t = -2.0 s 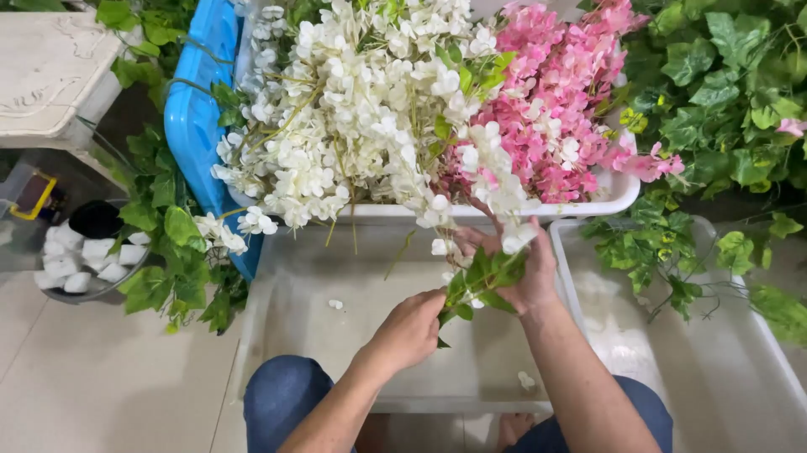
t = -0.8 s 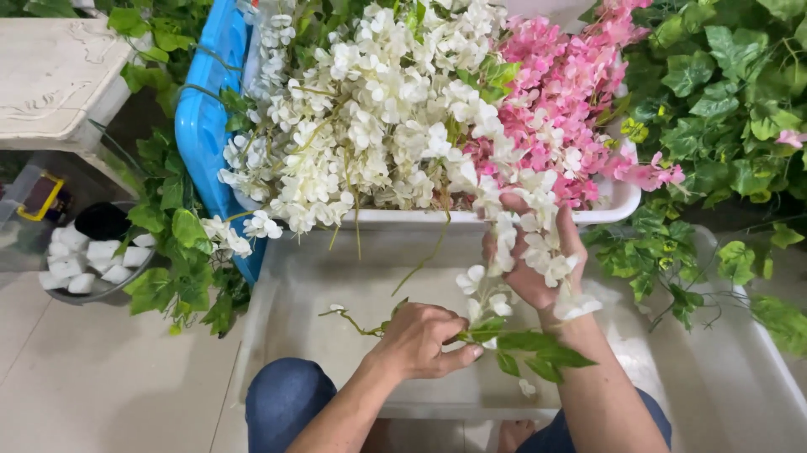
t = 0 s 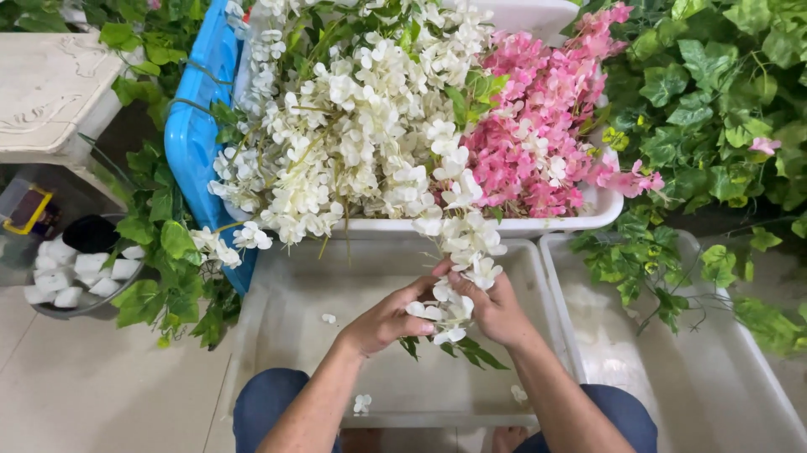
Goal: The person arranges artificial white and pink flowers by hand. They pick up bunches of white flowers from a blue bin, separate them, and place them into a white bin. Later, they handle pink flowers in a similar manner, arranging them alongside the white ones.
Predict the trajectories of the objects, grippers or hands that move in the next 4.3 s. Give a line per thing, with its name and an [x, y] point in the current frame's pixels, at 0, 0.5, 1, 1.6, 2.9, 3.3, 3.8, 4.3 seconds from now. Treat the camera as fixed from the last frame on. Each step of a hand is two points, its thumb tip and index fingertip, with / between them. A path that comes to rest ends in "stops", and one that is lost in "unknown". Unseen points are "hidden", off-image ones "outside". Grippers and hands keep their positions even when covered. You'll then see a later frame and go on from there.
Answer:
white artificial flower spray with green leaves: [460, 264] [440, 264] [424, 274] [409, 275] [391, 309] [422, 323] [425, 318] [419, 310]
left hand: [431, 322]/[453, 284] [400, 246]/[406, 230] [445, 264]/[393, 234] [396, 238]/[392, 240] [403, 265]/[399, 265] [452, 292]/[461, 287] [448, 278]/[458, 254] [433, 265]/[451, 225]
right hand: [448, 276]/[435, 274] [457, 317]/[433, 315] [453, 344]/[449, 346] [445, 258]/[434, 250] [496, 221]/[492, 209] [454, 233]/[458, 227] [451, 291]/[464, 255] [430, 315]/[433, 308]

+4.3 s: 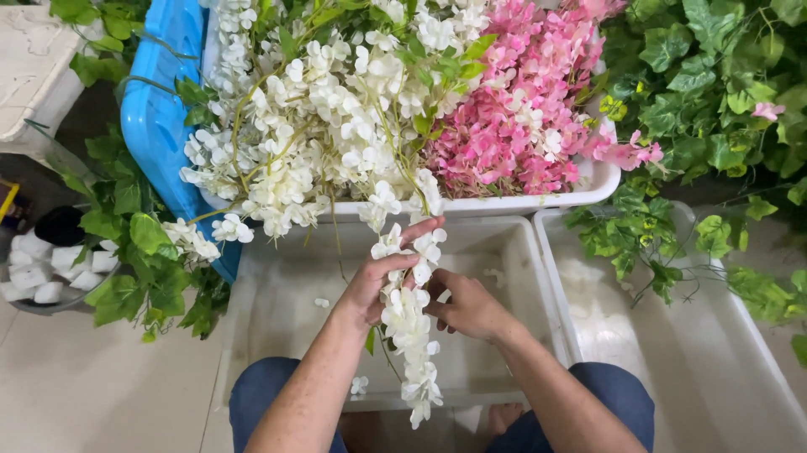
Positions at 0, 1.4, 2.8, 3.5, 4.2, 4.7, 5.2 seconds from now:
white artificial flower spray with green leaves: [410, 302] [403, 309] [466, 299] [476, 268] [495, 297] [452, 271] [436, 271]
left hand: [422, 256]/[440, 211] [432, 307]/[455, 280] [443, 282]/[480, 315] [425, 355]/[426, 251] [471, 357]/[463, 298] [422, 296]/[434, 294] [423, 303]/[438, 279]
right hand: [421, 305]/[425, 297] [484, 220]/[511, 191] [477, 247]/[489, 245] [509, 222]/[498, 228] [522, 228]/[518, 241] [500, 231]/[492, 238] [445, 292]/[468, 195]

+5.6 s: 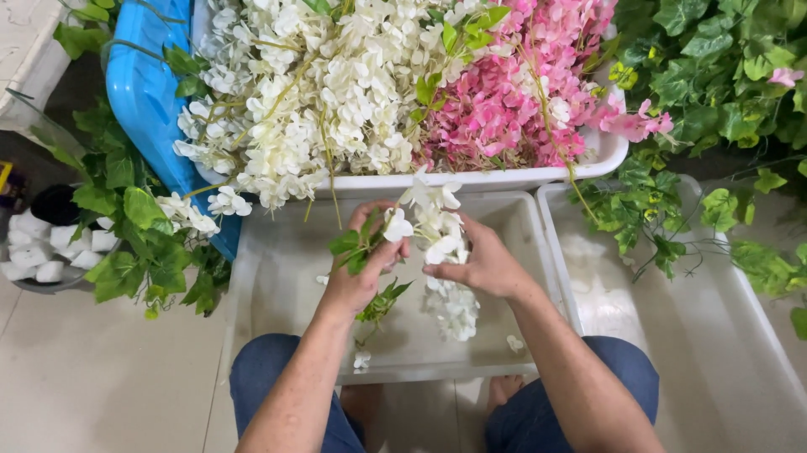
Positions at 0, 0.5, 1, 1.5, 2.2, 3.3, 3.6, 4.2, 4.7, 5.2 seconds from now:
white artificial flower spray with green leaves: [429, 245] [417, 254] [506, 204] [502, 216] [459, 242] [420, 259] [421, 253] [412, 241] [416, 254] [417, 260]
left hand: [399, 236]/[399, 209] [413, 232]/[410, 209] [480, 325]/[446, 247] [458, 297]/[456, 295] [438, 281]/[437, 287] [374, 270]/[371, 256] [375, 257]/[375, 251] [375, 249]/[375, 234] [396, 266]/[385, 239] [409, 259]/[393, 233]
right hand: [430, 274]/[430, 220] [399, 288]/[393, 254] [464, 210]/[465, 206] [483, 199]/[499, 192] [492, 235]/[474, 177] [462, 272]/[467, 246] [464, 263]/[462, 239] [444, 252]/[442, 224] [439, 268]/[445, 238] [437, 262]/[443, 226]

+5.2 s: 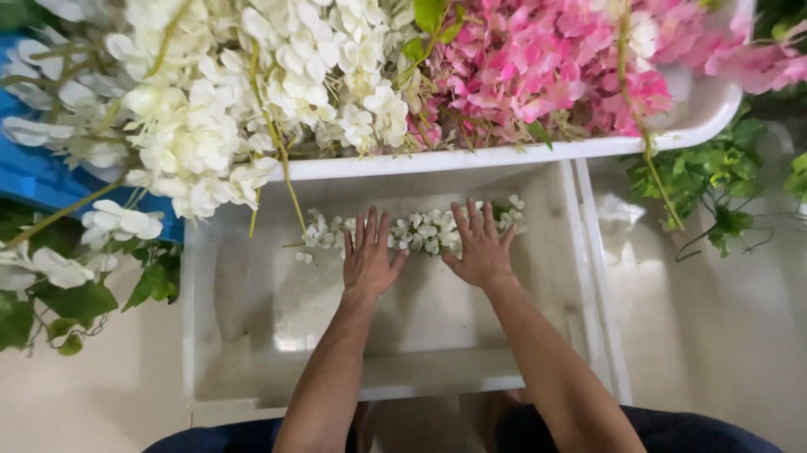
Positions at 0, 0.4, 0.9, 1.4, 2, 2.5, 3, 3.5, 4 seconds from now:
left hand: [408, 250]/[387, 214] [421, 251]/[398, 208] [382, 209]/[356, 160] [333, 160]/[303, 121] [356, 199]/[351, 156] [455, 324]/[454, 321] [459, 308]/[448, 226] [415, 284]/[426, 268] [409, 309]/[421, 318]
right hand: [443, 253]/[452, 205] [429, 254]/[436, 190] [440, 258]/[449, 184] [456, 237]/[467, 169] [445, 245]/[447, 186] [474, 254]/[464, 234] [447, 297]/[449, 299] [427, 291]/[430, 257] [526, 186]/[581, 125]

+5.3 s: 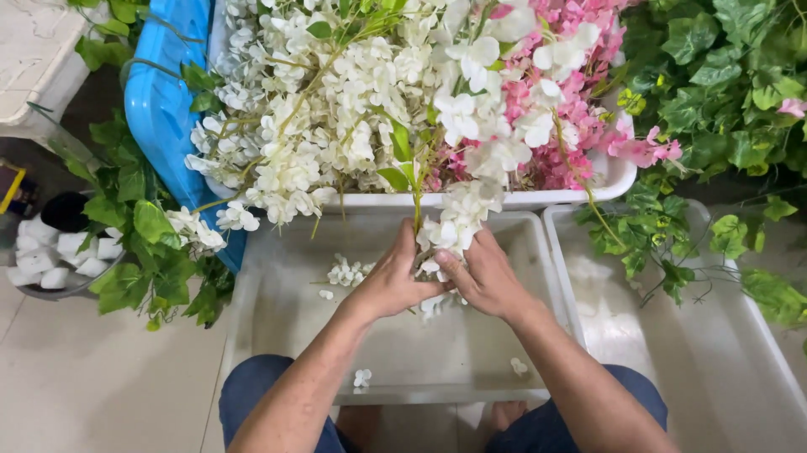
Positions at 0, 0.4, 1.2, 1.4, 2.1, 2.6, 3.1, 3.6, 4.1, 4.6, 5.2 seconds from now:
white artificial flower spray with green leaves: [479, 164] [470, 185] [468, 242] [449, 245] [436, 270] [425, 262] [424, 267] [419, 277] stops
left hand: [458, 286]/[432, 235] [422, 248]/[430, 235] [402, 280]/[405, 246] [383, 262]/[386, 240] [375, 271]/[384, 254] [382, 254]/[381, 250] [409, 279]/[401, 257] [413, 273]/[405, 249] [429, 251]/[417, 224] [420, 201]/[405, 170] [323, 138]/[307, 128]
right hand: [440, 257]/[440, 223] [453, 247]/[466, 213] [518, 237]/[499, 215] [509, 249]/[496, 225] [476, 276]/[472, 252] [451, 276]/[453, 239] [443, 277]/[448, 256] [443, 272]/[448, 248] [437, 247]/[439, 213] [442, 213]/[439, 176] [450, 223]/[450, 194]

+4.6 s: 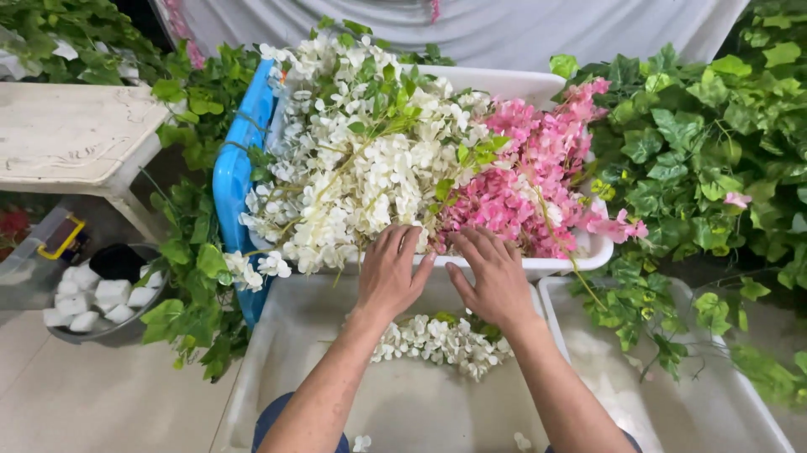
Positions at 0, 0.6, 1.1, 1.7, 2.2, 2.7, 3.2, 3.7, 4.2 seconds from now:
white artificial flower spray with green leaves: [385, 120] [385, 120] [399, 111] [430, 129] [465, 182] [450, 192] [397, 222] [408, 241] [463, 277]
left hand: [432, 255]/[420, 231] [353, 205]/[340, 197] [345, 190]/[349, 170] [402, 240]/[408, 229] [454, 321]/[450, 310] [436, 311]/[442, 279] [421, 287]/[419, 267] [412, 279]/[416, 276] [460, 334]/[461, 321]
right hand: [450, 266]/[448, 236] [456, 278]/[456, 253] [459, 279]/[460, 254] [459, 273]/[455, 253] [448, 285]/[441, 271] [440, 289]/[438, 290] [426, 314]/[422, 310] [422, 309]/[417, 302] [460, 257]/[452, 264]

